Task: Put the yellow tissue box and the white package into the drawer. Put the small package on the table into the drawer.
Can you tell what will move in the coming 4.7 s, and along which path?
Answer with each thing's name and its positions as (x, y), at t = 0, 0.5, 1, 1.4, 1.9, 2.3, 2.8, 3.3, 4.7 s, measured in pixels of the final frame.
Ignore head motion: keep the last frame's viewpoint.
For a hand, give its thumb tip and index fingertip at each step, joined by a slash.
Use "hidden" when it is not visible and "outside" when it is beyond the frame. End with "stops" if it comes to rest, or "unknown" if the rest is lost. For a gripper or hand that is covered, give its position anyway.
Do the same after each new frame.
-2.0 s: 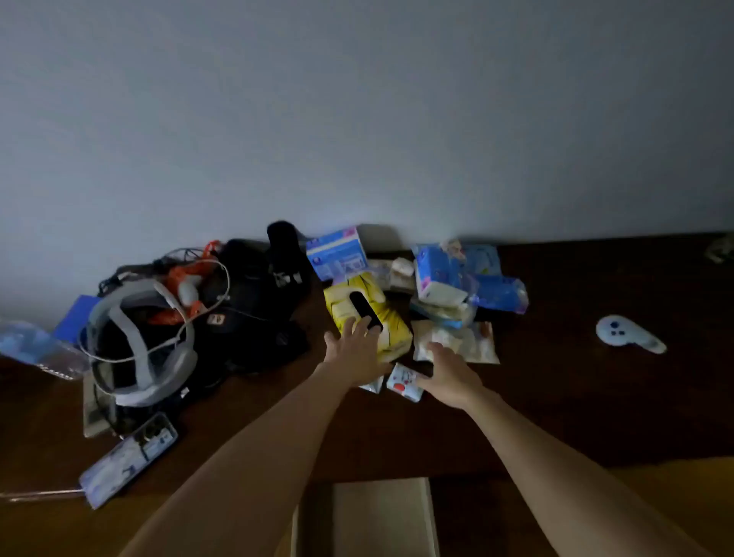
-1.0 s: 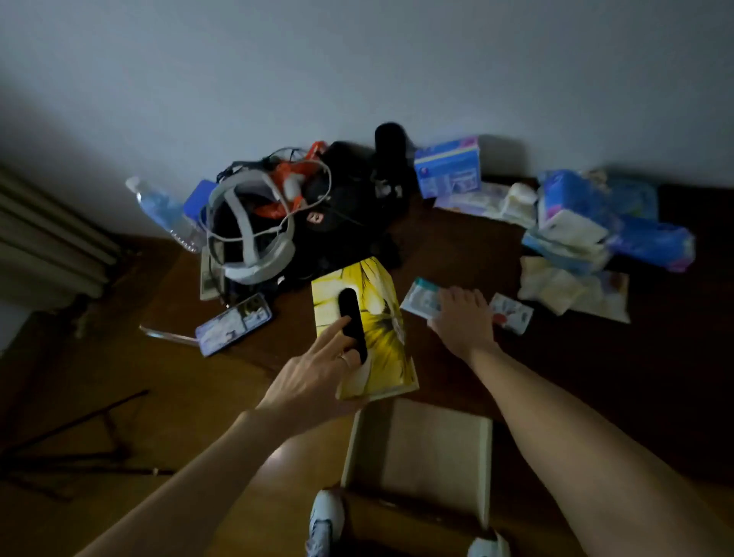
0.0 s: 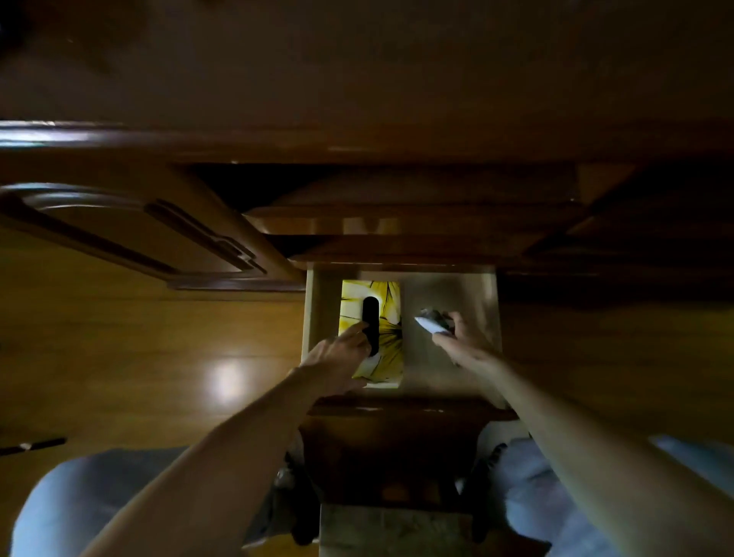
yellow tissue box: (372, 332) (342, 347) (341, 337) (341, 345) stops
small white and teal wipes packet: (434, 323) (417, 350) (411, 350) (387, 310) (370, 289) (448, 359) (459, 379) (458, 367) (458, 367)
small white tissue pack with red print: outside outside outside outside outside outside outside outside (384, 347)
left hand: (367, 379)/(366, 343) (347, 394)/(339, 380) (364, 377)/(359, 347) (354, 371)/(347, 344) (352, 371)/(345, 344) (351, 373)/(346, 346) (352, 375)/(346, 347) (368, 276)/(386, 239) (395, 309)/(390, 296)
right hand: (431, 334)/(443, 314) (419, 358)/(429, 326) (414, 345)/(416, 340) (401, 306)/(397, 290) (378, 289)/(387, 283) (454, 350)/(466, 325) (464, 371)/(444, 346) (467, 266)/(457, 247) (491, 300)/(557, 251)

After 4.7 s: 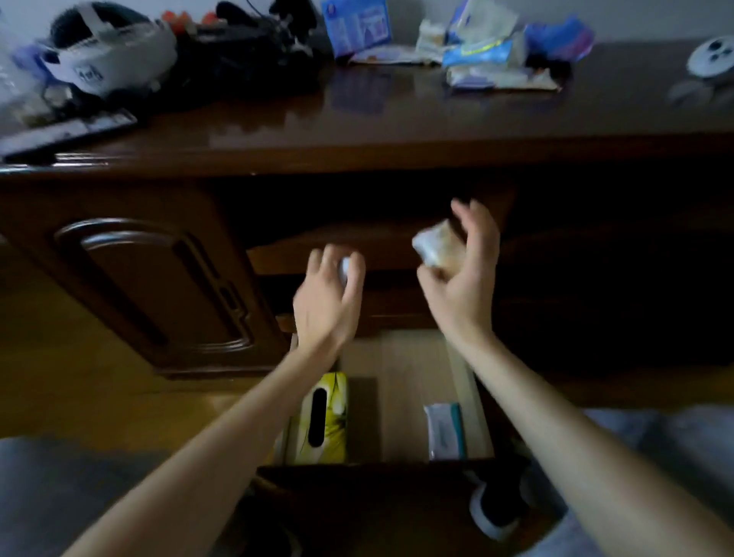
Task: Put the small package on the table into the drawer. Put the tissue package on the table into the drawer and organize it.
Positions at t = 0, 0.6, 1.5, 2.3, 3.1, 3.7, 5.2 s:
small white tissue pack with red print: (344, 270) (319, 414) (359, 440) (359, 454) stops
small cream pocket tissue pack: (439, 248) (358, 444) hidden hidden hidden hidden hidden
flat wipes pack with orange and purple print: (502, 78) (502, 78) (502, 78) (502, 78) (429, 87) (401, 85) (402, 408)
pale yellow and blue soft tissue pack: (482, 54) (482, 54) (482, 54) (482, 54) (482, 54) (466, 59) (439, 374)
left hand: (354, 256)/(352, 263) (318, 415)/(313, 391) (323, 423)/(328, 399) (357, 187)/(368, 181) (431, 102)/(421, 44) (408, 103)/(393, 85) (408, 381)/(398, 378)
right hand: (427, 265)/(454, 210) (366, 447)/(366, 420) (371, 436)/(369, 420) (394, 220)/(386, 217) (461, 63)/(444, 80) (485, 69)/(484, 69) (434, 380)/(442, 391)

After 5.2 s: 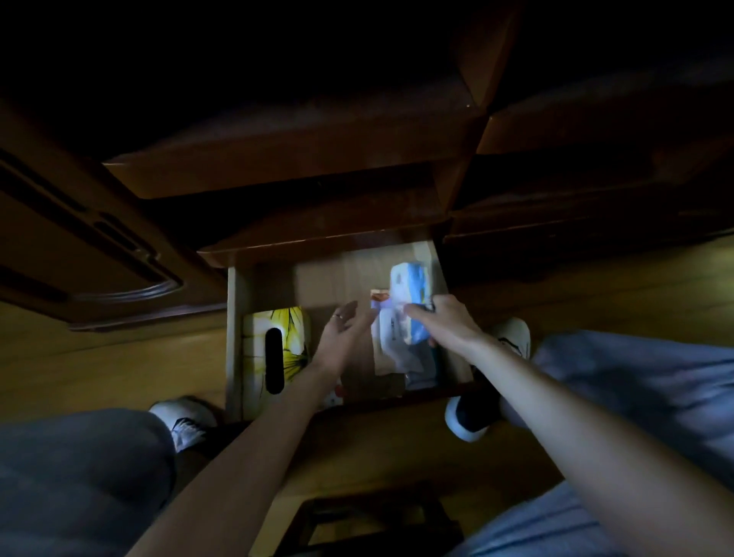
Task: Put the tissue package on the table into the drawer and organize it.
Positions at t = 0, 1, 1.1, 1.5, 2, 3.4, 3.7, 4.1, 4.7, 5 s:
small white and teal wipes packet: (422, 368) (401, 342) (402, 341) (380, 288) (379, 335) (416, 346) (414, 352) stops
flat wipes pack with orange and purple print: (391, 335) (391, 335) (391, 335) (391, 335) (383, 346) (411, 345) (408, 342) stops
pale yellow and blue soft tissue pack: (409, 299) (304, 338) (305, 343) (299, 346) (301, 349) (302, 351) (305, 353) (345, 340) (358, 366) (353, 363)
left hand: (374, 312)/(362, 306) (289, 331)/(289, 332) (288, 334)/(291, 333) (281, 339)/(283, 335) (283, 339)/(285, 339) (285, 339)/(285, 338) (293, 339)/(290, 343) (332, 332)/(318, 317) (314, 381)/(326, 360) (317, 345)/(325, 329)
right hand: (404, 306)/(414, 317) (404, 368)/(409, 317) (398, 369)/(423, 322) (389, 292)/(403, 288) (396, 343)/(419, 327) (405, 363)/(398, 322) (395, 349)/(392, 311) (359, 305)/(358, 294) (378, 351)/(361, 324) (365, 335)/(359, 295)

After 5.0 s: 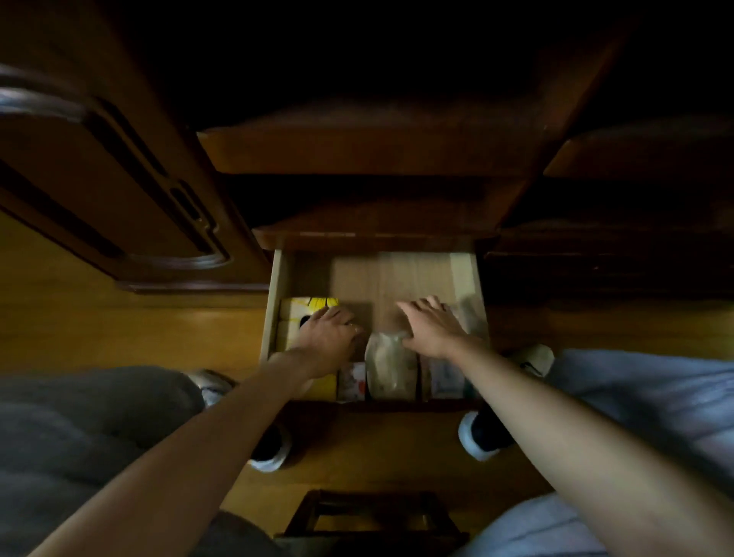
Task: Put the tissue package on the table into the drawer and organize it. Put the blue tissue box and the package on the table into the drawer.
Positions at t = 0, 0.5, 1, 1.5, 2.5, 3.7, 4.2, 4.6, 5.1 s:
blue and purple plastic package: hidden outside outside outside (596, 136) (403, 354) (383, 358) (383, 361) (395, 364)
small white pocket tissue pack: hidden outside outside outside (471, 6) (346, 321) (341, 321) (338, 321) (346, 324)
small white and cream pocket tissue pack: hidden outside outside outside outside (333, 312) (328, 313) (325, 313) (333, 316)
left hand: (353, 338)/(362, 325) outside outside outside (469, 49)/outside (344, 324)/(330, 303) (336, 325)/(323, 305) (335, 324)/(321, 305) (343, 327)/(330, 307)
right hand: (399, 337)/(397, 298) outside outside outside (515, 137)/(527, 142) (414, 324)/(403, 320) (397, 337)/(376, 315) (393, 378)/(381, 323) (388, 360)/(384, 323)

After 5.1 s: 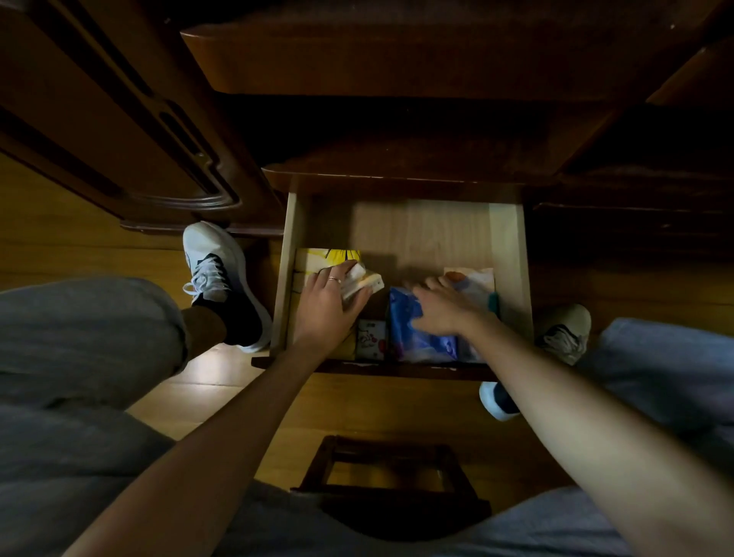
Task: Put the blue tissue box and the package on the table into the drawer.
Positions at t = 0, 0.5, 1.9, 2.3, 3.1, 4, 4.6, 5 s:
blue and purple plastic package: (420, 327) (404, 326) (426, 328) stops
small white pocket tissue pack: (368, 284) (363, 286) (371, 283) (371, 301) hidden hidden hidden hidden
small white and cream pocket tissue pack: (354, 274) (349, 277) (320, 275) (340, 277) (375, 288) (374, 300) stops
left hand: (365, 286)/(350, 262) (359, 289)/(345, 264) (330, 283)/(299, 259) (353, 282)/(329, 258) (338, 317)/(334, 275) (378, 179)/(388, 145) unknown
right hand: (412, 321)/(408, 280) (407, 337)/(407, 283) (378, 274)/(376, 260) (376, 287)/(376, 268) (380, 276)/(377, 265) (437, 169)/(421, 161) outside unknown

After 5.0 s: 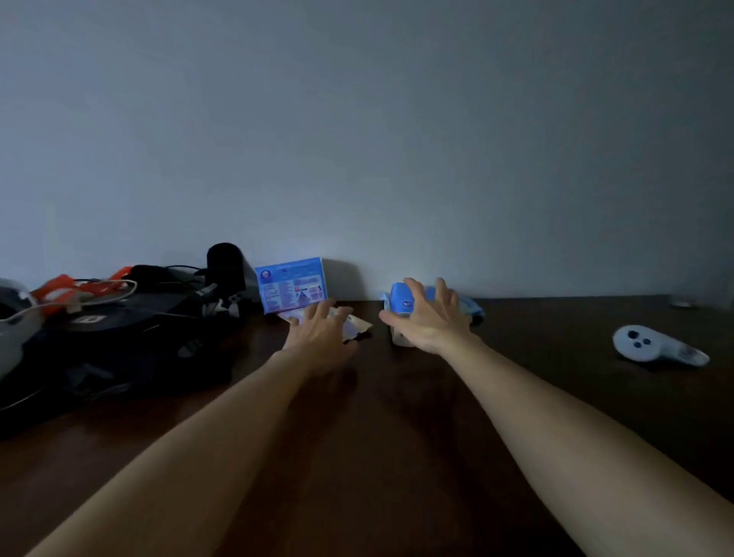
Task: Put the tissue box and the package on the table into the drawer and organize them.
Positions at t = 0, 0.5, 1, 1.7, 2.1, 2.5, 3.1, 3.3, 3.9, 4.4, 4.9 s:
blue and white tissue pack: (407, 308) (401, 320) outside outside outside outside outside outside stops
flat wipes pack with orange and purple print: (342, 325) (334, 332) outside outside outside outside outside outside outside outside outside
left hand: (356, 344)/(349, 308) (329, 348)/(333, 333) outside outside outside outside outside outside outside outside outside
right hand: (382, 312)/(408, 284) (384, 350)/(406, 319) outside outside outside outside outside outside outside outside outside

